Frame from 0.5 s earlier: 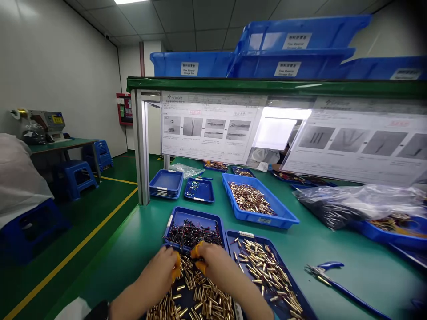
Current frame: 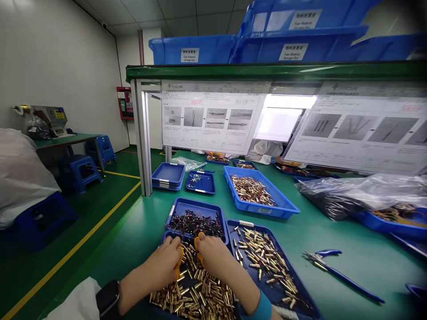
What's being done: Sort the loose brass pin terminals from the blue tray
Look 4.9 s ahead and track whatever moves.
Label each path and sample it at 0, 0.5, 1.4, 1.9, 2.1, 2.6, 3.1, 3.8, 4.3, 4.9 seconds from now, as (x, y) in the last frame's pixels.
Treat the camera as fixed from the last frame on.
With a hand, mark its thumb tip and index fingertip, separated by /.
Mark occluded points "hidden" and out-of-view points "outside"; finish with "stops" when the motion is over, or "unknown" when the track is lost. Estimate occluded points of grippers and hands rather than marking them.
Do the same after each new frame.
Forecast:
left hand: (169, 263)/(179, 265) (180, 243)/(185, 250) (185, 222)/(197, 221) (190, 224)/(192, 225) (186, 232)/(190, 231) (181, 252)/(188, 256) (177, 251)/(187, 247) (177, 267)/(188, 265) (189, 267)/(199, 265) (191, 315)/(198, 312)
right hand: (205, 253)/(199, 249) (214, 233)/(208, 231) (217, 232)/(214, 228) (216, 249)/(214, 251) (218, 247)/(219, 250) (223, 250)/(220, 252) (220, 239)/(217, 241) (231, 249)/(223, 252) (220, 235)/(222, 237) (218, 237)/(215, 236)

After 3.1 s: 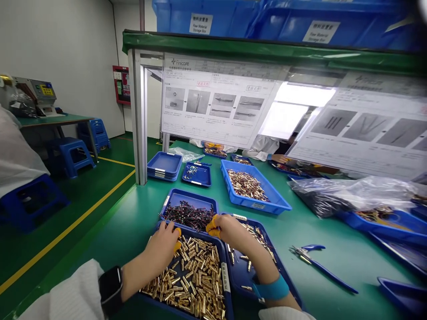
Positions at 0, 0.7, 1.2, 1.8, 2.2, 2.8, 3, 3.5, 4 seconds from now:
left hand: (169, 241)/(180, 237) (168, 257)/(180, 255) (180, 257)/(191, 255) (180, 304)/(188, 301) (164, 255)/(181, 253) (157, 258)/(178, 257) (173, 254)/(183, 255) (177, 248)/(184, 246) (169, 257)/(174, 258)
right hand: (214, 231)/(210, 232) (224, 241)/(216, 244) (214, 227)/(215, 229) (211, 228)/(208, 227) (214, 231)/(209, 231) (192, 249)/(193, 254) (187, 250)/(191, 260) (191, 253)/(193, 258) (195, 251)/(198, 259)

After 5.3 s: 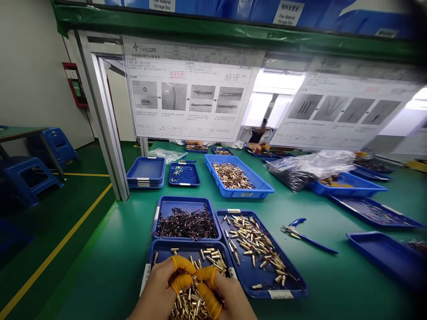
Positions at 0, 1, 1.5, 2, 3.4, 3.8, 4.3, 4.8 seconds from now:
brass pin terminal: hidden hidden hidden hidden (193, 284) (190, 269) (186, 278) (186, 277)
short black and red wire: hidden hidden hidden hidden (197, 287) (200, 275) (196, 280) (195, 278)
left hand: (190, 275)/(196, 276) (198, 282)/(200, 278) unknown

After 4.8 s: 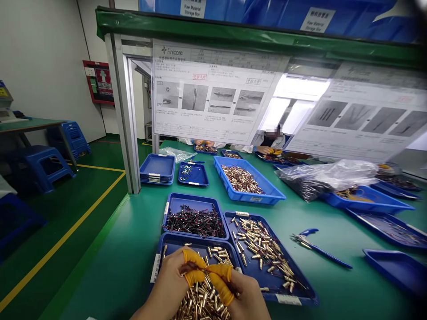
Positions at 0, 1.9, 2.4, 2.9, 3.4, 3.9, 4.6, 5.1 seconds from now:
short black and red wire: hidden hidden hidden (183, 244) (211, 273) (208, 270) stops
left hand: (204, 274)/(206, 269) (208, 286)/(205, 292) (164, 234)/(169, 226) (170, 242)/(178, 243) (200, 267)/(204, 271) (188, 255)/(196, 249) (187, 253)/(196, 253) (171, 261)/(189, 261)

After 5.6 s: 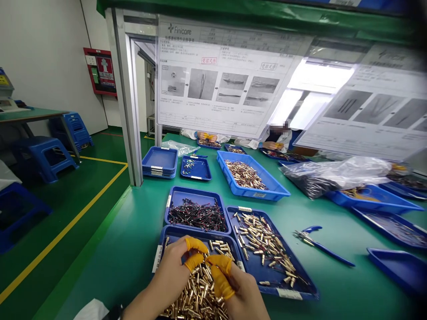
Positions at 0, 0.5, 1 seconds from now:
brass pin terminal: (202, 254) (188, 261) (186, 263)
left hand: (198, 254)/(207, 252) (204, 257)/(212, 258) (199, 258)/(210, 261)
right hand: (213, 272)/(210, 279) (214, 271)/(216, 285) (214, 271)/(217, 288)

